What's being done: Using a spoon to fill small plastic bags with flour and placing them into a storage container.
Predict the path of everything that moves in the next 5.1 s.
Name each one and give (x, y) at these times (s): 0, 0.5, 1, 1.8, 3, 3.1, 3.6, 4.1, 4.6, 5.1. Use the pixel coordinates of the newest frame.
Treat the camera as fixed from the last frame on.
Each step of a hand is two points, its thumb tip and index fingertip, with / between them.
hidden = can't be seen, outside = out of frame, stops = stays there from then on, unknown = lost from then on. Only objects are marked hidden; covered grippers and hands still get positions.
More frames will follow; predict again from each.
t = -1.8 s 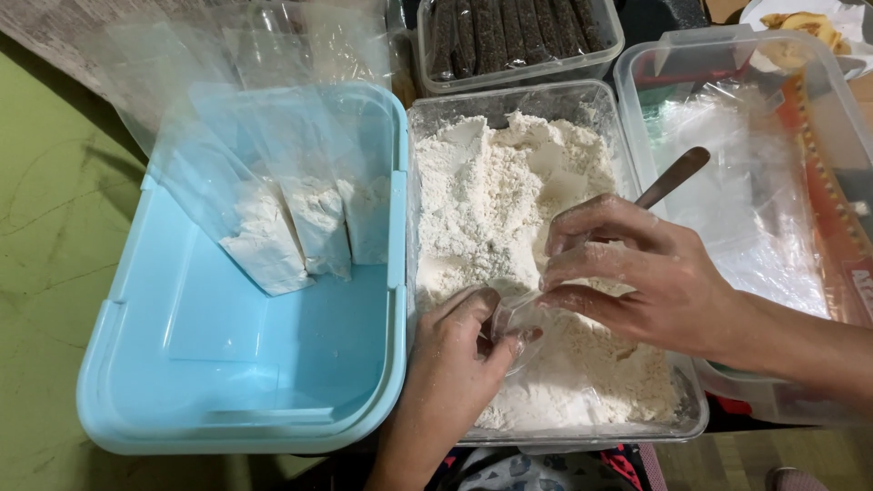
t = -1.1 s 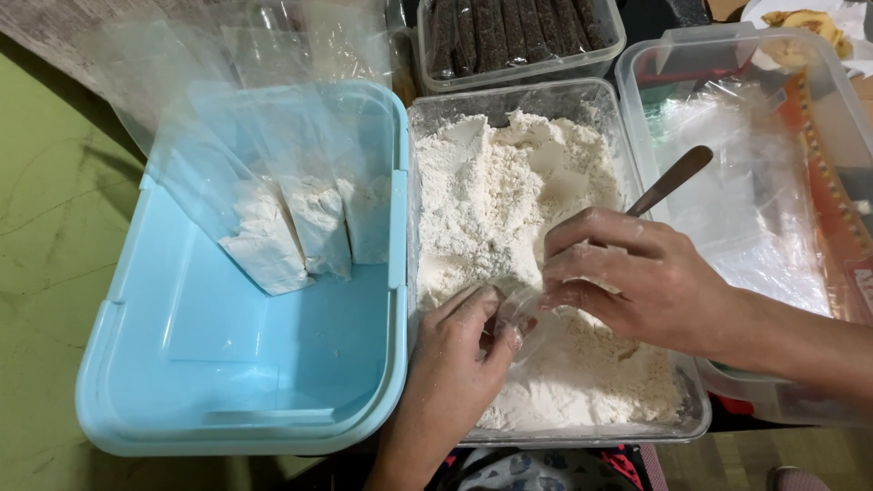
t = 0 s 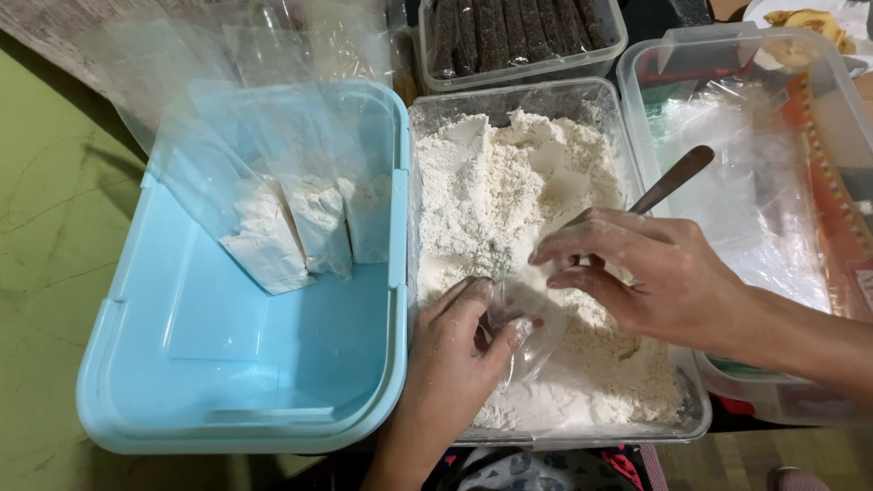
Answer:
metal spoon: (644, 203) (644, 203) (644, 203) (644, 203) (644, 203) (644, 203) (644, 203) (644, 203) (563, 225) (579, 148)
small clear plastic bag: (525, 334) (526, 331) (532, 325) (533, 313) (525, 316) (526, 316) (536, 313) stops
left hand: (517, 327)/(495, 337) (512, 332)/(514, 311) (531, 330)/(525, 311) (523, 339)/(517, 278) (519, 322)/(513, 318) (530, 321)/(531, 301) (525, 334)/(506, 336) (528, 335)/(503, 335) (522, 332)/(511, 325) (523, 334)/(509, 333)
right hand: (551, 281)/(545, 253) (550, 310)/(532, 287) (554, 302)/(548, 276) (561, 307)/(530, 295) (561, 290)/(549, 286) (564, 290)/(544, 290) (583, 292)/(565, 277) (643, 145)/(673, 114) (588, 207)/(567, 214) (613, 160)/(613, 151)

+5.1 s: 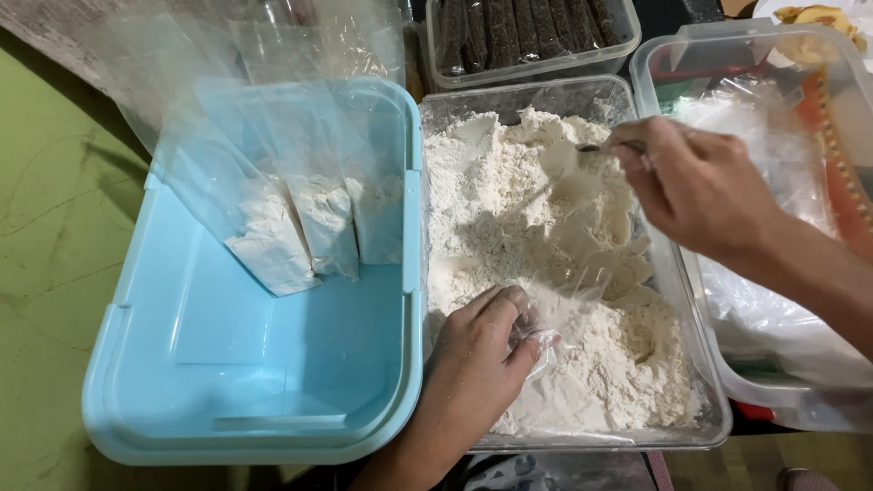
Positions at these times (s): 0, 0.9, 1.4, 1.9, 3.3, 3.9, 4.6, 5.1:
metal spoon: (600, 149) (584, 188) (593, 168) (601, 141) (643, 138) (663, 143) (656, 172) (673, 159)
left hand: (536, 337)/(522, 335) (538, 338)/(529, 328) (536, 339)/(522, 335) (535, 337)/(523, 334) (533, 341)/(526, 333) (541, 340)/(528, 326) (531, 335)/(515, 334) (520, 328)/(521, 287)
right hand: (627, 160)/(627, 150) (622, 174)/(596, 179) (610, 191)/(586, 173) (629, 151)/(605, 146) (721, 69)/(706, 82) (757, 45)/(739, 70) (738, 99)/(710, 124) outside/(806, 76)

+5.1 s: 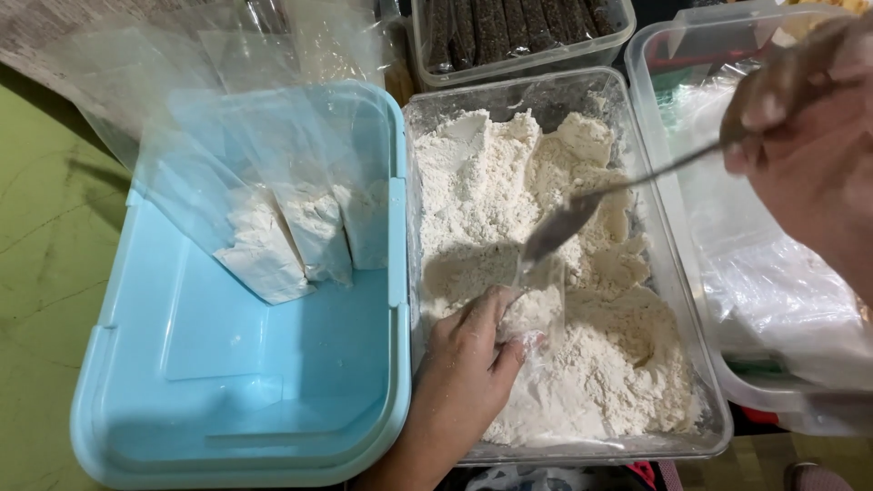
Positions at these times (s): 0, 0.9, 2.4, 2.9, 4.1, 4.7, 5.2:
metal spoon: (662, 170) (632, 163) (624, 224) (656, 123) (660, 142) (658, 170) (646, 204)
left hand: (514, 335)/(515, 293) (530, 337)/(530, 297) (523, 339)/(519, 284) (525, 336)/(523, 283) (524, 339)/(528, 290) (525, 337)/(519, 293) (523, 335)/(505, 276)
right hand: outside/(810, 66) (702, 62)/(687, 77) (728, 121)/(702, 167) outside/(782, 29) (783, 7)/(750, 46) (757, 30)/(722, 73) (759, 98)/(728, 122)

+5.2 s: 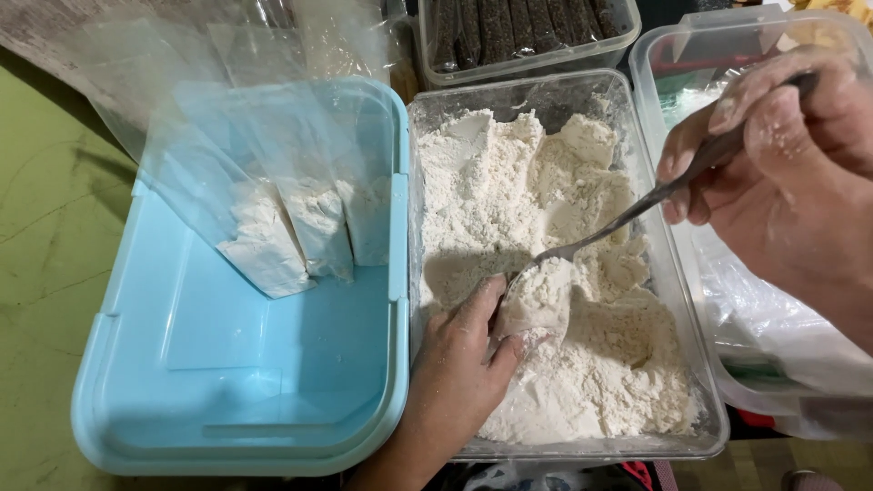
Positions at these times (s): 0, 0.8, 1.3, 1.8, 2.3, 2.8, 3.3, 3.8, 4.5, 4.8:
metal spoon: (644, 205) (658, 134) (651, 184) (651, 184) (651, 184) (651, 184) (651, 184) (651, 184) (594, 219) (648, 150)
small clear plastic bag: (533, 312) (531, 302) (531, 307) (541, 306) (545, 309) (546, 314) (549, 317) (541, 300) (545, 286) (540, 279)
left hand: (521, 335)/(505, 276) (515, 336)/(520, 280) (513, 332)/(526, 282) (526, 341)/(510, 271) (526, 332)/(522, 277) (523, 341)/(505, 323) (541, 341)/(532, 297) (515, 325)/(505, 305) (518, 329)/(512, 295) (511, 326)/(504, 293)
right hand: (760, 104)/(728, 127) (761, 39)/(723, 77) (597, 275)/(571, 241) (586, 288)/(579, 273) (582, 295)/(569, 273) (594, 284)/(572, 284) (605, 295)/(567, 312) (628, 207)/(615, 202) (606, 189)/(587, 193) (691, 92)/(678, 102)

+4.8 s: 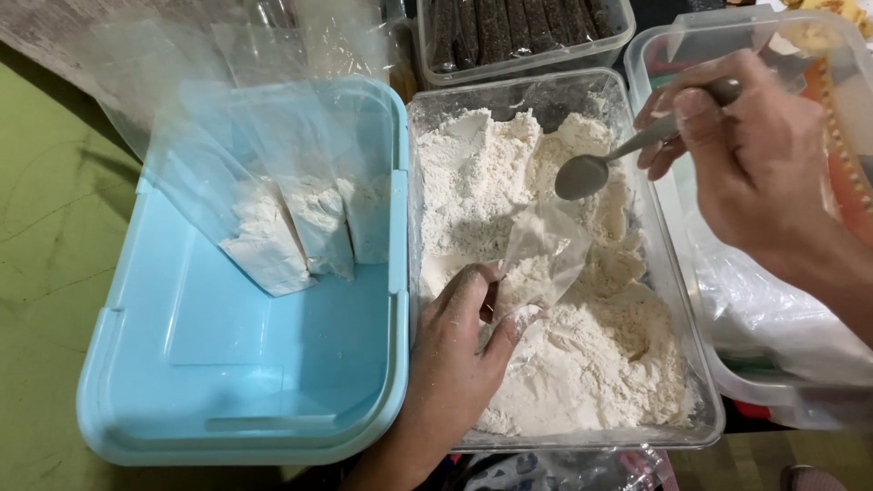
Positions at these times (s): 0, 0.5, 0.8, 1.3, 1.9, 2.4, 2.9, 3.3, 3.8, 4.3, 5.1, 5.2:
metal spoon: (641, 139) (606, 175) (640, 151) (687, 117) (692, 156) (624, 248) (661, 126) (593, 178) (626, 163) (679, 117) (669, 154) (659, 161)
small clear plastic bag: (539, 273) (541, 276) (542, 276) (549, 282) (557, 288) (536, 303) (533, 285) (537, 281) (540, 279) (543, 285) stops
left hand: (511, 319)/(503, 287) (512, 319)/(506, 285) (510, 317)/(506, 287) (516, 326)/(510, 278) (516, 330)/(518, 308) (520, 324)/(523, 281) (513, 317)/(512, 278) (514, 317)/(514, 282) (514, 323)/(517, 235) (520, 327)/(510, 264) (515, 325)/(501, 322) (514, 326)/(503, 319)
right hand: (684, 87)/(671, 97) (631, 122)/(618, 142) (716, 53)/(687, 76) (854, 24)/(796, 40) (836, 100)/(804, 149) (762, 223)/(675, 234) (744, 39)/(728, 57) (619, 141)/(601, 156) (705, 59)/(659, 75) (826, 13)/(797, 25) (850, 10)/(794, 49) (846, 21)/(776, 56)

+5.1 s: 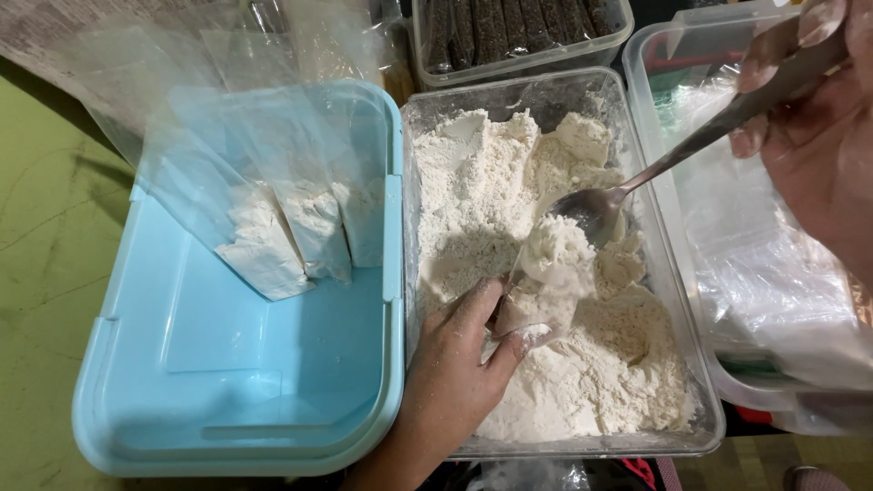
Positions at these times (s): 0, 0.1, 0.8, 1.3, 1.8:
metal spoon: (671, 158) (661, 166) (640, 224) (618, 151) (627, 165)
small clear plastic bag: (544, 296) (545, 296) (526, 306) (529, 289) (536, 289)
left hand: (515, 331)/(500, 328) (514, 332)/(503, 325) (517, 329)/(514, 272) (515, 327)/(507, 259) (522, 331)/(507, 270)
right hand: (860, 6)/(801, 46) (856, 18)/(783, 54) (732, 223)/(745, 227) (667, 92)/(636, 116) (688, 77)/(650, 105)

